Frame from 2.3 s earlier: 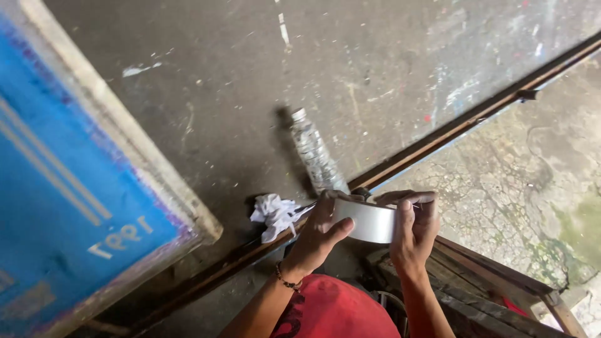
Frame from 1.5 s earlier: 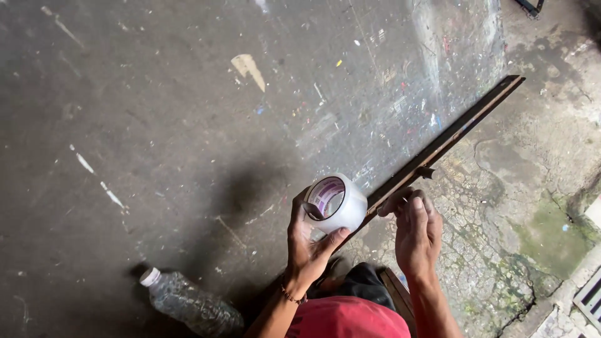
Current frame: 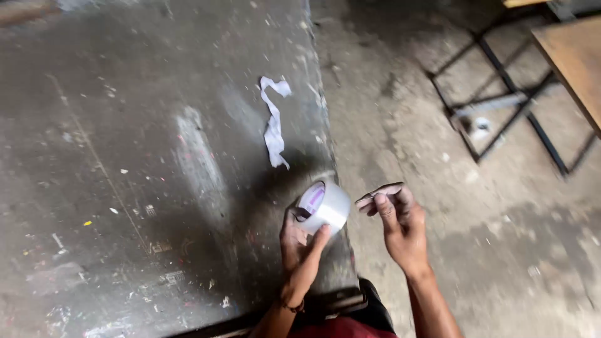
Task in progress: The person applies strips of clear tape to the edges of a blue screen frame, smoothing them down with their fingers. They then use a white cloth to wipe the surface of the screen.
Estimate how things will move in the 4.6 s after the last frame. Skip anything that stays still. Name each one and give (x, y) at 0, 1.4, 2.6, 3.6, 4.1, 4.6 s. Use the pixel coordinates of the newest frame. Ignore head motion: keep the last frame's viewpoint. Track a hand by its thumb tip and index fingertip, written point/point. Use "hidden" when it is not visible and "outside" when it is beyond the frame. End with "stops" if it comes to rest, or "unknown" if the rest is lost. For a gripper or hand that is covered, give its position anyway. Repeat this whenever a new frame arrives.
roll of clear tape: (323, 207) (314, 70) (316, 122) outside outside outside
thin metal blade: (379, 191) outside hidden hidden hidden hidden
left hand: (329, 229)/(314, 199) (334, 83)/(311, 80) (340, 132)/(313, 135) outside outside outside
right hand: (379, 198)/(374, 199) outside/(317, 2) (330, 76)/(324, 63) outside outside outside

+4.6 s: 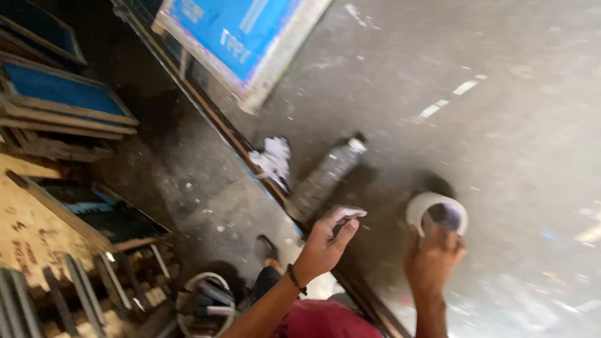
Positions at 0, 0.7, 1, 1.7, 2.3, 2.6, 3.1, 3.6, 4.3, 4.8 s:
blue printing screen with 1997 stencil: (242, 33) (242, 33) (242, 33) outside outside outside outside outside outside outside
left hand: (356, 224)/(364, 215) (230, 82)/(242, 82) (228, 46)/(233, 37) (221, 46)/(228, 22) (217, 34)/(226, 12) (213, 17)/outside (216, 14)/(226, 13) outside outside outside
right hand: (410, 226)/(425, 215) (320, 83)/(321, 79) (280, 52)/(280, 47) (231, 38)/(235, 25) (250, 48)/(264, 41) (283, 80)/(288, 68) (288, 96)/(309, 104) (275, 79)/(297, 82) (257, 85)/(275, 80) outside

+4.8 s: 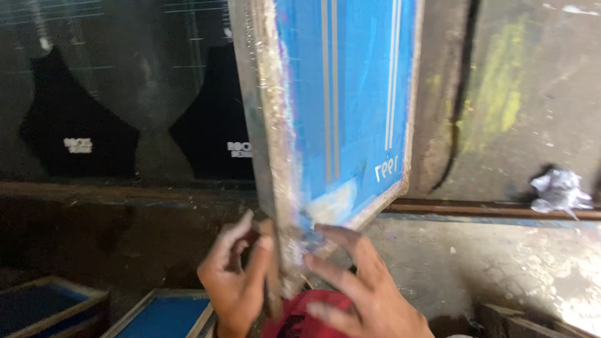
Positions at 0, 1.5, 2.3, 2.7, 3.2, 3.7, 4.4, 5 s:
blue printing screen with 1997 stencil: (338, 113) (326, 91) (310, 96) (309, 106) (308, 106) (305, 102) stops
left hand: (267, 243)/(253, 219) (208, 159)/(220, 150) (208, 164)/(215, 160) (206, 171)/(219, 167) (190, 186)/(211, 176) (195, 174)/(214, 168) (200, 164)/(212, 160) (202, 170)/(207, 165)
right hand: (306, 310)/(305, 259) (438, 183)/(429, 185) (412, 197)/(412, 192) (416, 201)/(407, 203) (422, 199)/(410, 214) (418, 194)/(406, 213) (413, 196)/(402, 211) (408, 201)/(416, 198)

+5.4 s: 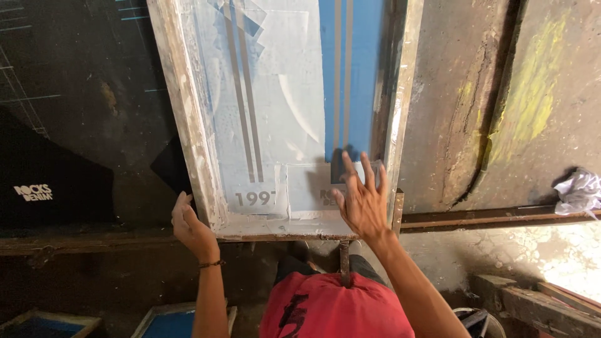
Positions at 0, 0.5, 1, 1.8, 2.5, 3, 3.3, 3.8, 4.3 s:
clear plastic bottle with white cap: hidden hidden hidden outside outside outside outside outside (546, 166)
small white cloth: (579, 191) (579, 191) (579, 191) (579, 191) outside (598, 162) outside outside (541, 150)
larger white rag: (576, 201) (576, 201) (576, 201) (576, 201) (590, 171) (584, 155) stops
left hand: (183, 204)/(183, 192) (196, 217)/(197, 204) (259, 215)/(261, 199) (479, 192)/(479, 194) (551, 138)/(549, 149) (584, 170)/(578, 159) (571, 160)/(560, 156) outside/(570, 136) (503, 182)/(468, 158)
right hand: (335, 187)/(345, 177) (326, 206)/(342, 194) (330, 211)/(343, 199) (521, 191)/(544, 183) outside (584, 159)/(569, 157) outside outside (526, 141)/(532, 141)

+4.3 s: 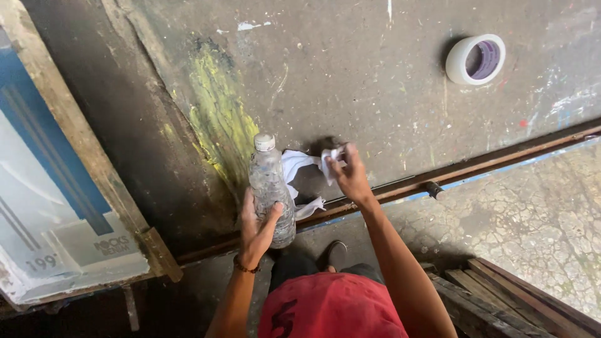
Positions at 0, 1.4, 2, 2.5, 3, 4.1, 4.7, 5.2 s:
blue printing screen with 1997 stencil: (52, 188) (52, 188) (52, 188) (52, 188) (52, 188) (52, 188) (107, 166) (83, 173)
clear plastic bottle with white cap: (271, 192) (299, 216) (300, 216) (316, 163) (256, 201) stops
small white cloth: (332, 163) (344, 199) (344, 200) (366, 192) (359, 196) (180, 206) (209, 208) (169, 187)
left hand: (281, 203)/(263, 182) (290, 243)/(278, 210) (289, 241)/(276, 213) (339, 173)/(319, 159) (342, 159)/(313, 139) (77, 273)/(84, 264) (66, 255)/(87, 251) (45, 268)/(66, 262)
right hand: (328, 154)/(337, 152) (347, 205)/(344, 193) (350, 206)/(346, 195) (365, 195)/(366, 184) (358, 197)/(358, 188) (182, 204)/(188, 195) (218, 200)/(223, 197) (175, 185)/(174, 181)

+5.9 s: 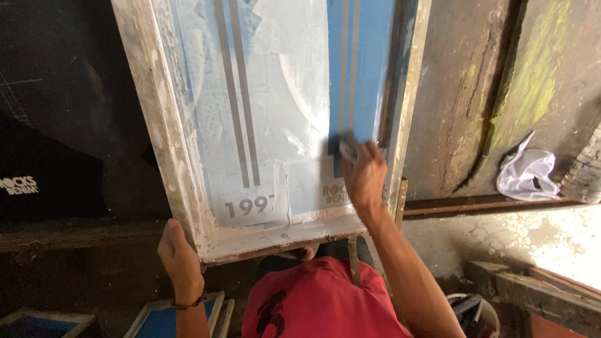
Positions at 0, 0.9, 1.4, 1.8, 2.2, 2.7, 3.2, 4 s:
small white cloth: (348, 151) (345, 175) (350, 166) (361, 166) (345, 121) (346, 148) (361, 155) (348, 106)
right hand: (344, 152)/(341, 133) (345, 180)/(344, 165) (348, 171)/(346, 165) (355, 164)/(356, 164) (349, 130)/(344, 114) (343, 145)/(342, 138) (352, 152)/(359, 146) (353, 111)/(345, 90)

